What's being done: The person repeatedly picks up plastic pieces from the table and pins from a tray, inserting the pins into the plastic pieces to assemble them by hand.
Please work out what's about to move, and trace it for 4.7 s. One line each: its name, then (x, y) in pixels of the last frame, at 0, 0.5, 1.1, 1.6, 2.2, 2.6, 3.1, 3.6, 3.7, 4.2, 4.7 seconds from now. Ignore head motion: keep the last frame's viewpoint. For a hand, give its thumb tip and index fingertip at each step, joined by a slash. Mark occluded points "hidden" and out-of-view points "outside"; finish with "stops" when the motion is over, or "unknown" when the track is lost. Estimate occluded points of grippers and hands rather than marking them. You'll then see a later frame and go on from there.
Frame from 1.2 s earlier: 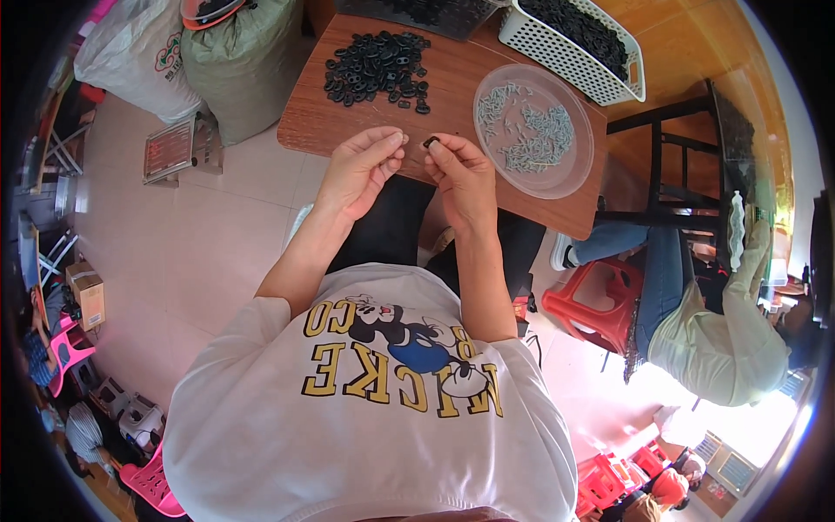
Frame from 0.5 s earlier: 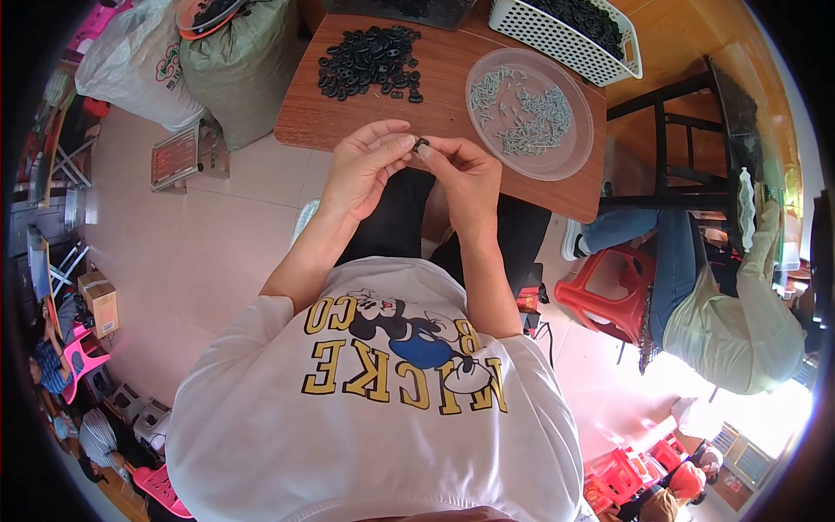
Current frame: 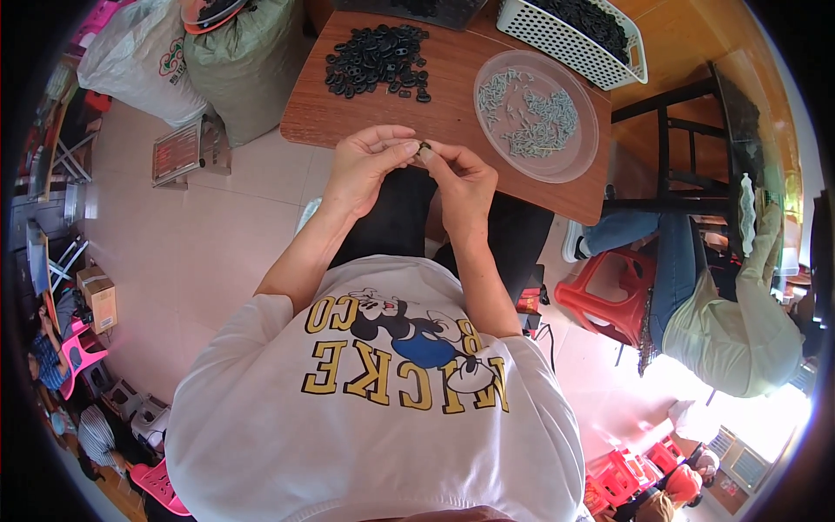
small black plastic piece: (424, 146) (447, 146) (450, 146) (450, 147) (447, 146) (446, 149) (445, 152) (445, 152) (446, 152) (445, 158) (445, 164)
small metal pin: (420, 145) (441, 140) (445, 141) (445, 144) (444, 142) (443, 144) (443, 148) hidden hidden hidden hidden
black oval plastic piece: hidden hidden hidden hidden (420, 117) (433, 137) (442, 144) (445, 146) (446, 148) (446, 154) (446, 160)
left hand: (409, 146)/(410, 132) (413, 118)/(416, 106) (417, 117)/(420, 105) (417, 122)/(421, 109) (408, 115)/(413, 107) (421, 138)/(427, 125) (432, 147)/(438, 131) (435, 152)/(444, 138) (435, 153)/(444, 140) (432, 172)/(444, 148) (432, 167)/(444, 151)
right hand: (426, 153)/(427, 146) (448, 151)/(450, 141) (454, 154)/(455, 143) (453, 155)/(454, 145) (455, 151)/(453, 142) (456, 152)/(453, 145) (454, 156)/(453, 150) (450, 161)/(458, 137) (449, 163)/(458, 135) (448, 170)/(453, 146) (447, 177)/(453, 152)

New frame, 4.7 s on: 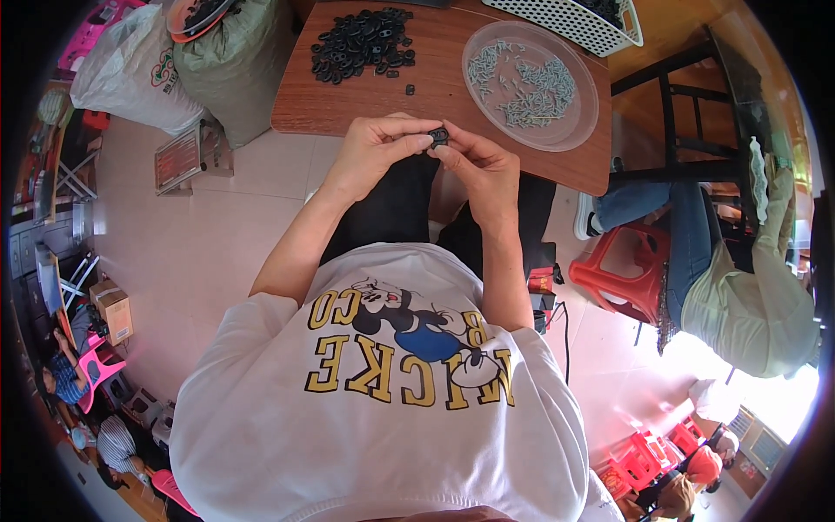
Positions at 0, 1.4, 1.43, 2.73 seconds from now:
small black plastic piece: (438, 138) (432, 148) (433, 148) (467, 170)
black oval plastic piece: (438, 134) (431, 145) (432, 145) (467, 167)
left hand: (425, 143)/(436, 126) (421, 164)/(430, 136) (420, 164)/(429, 136) (452, 181)/(466, 162)
right hand: (441, 151)/(445, 126) (436, 160)/(440, 137) (436, 161)/(439, 138) (468, 180)/(477, 158)

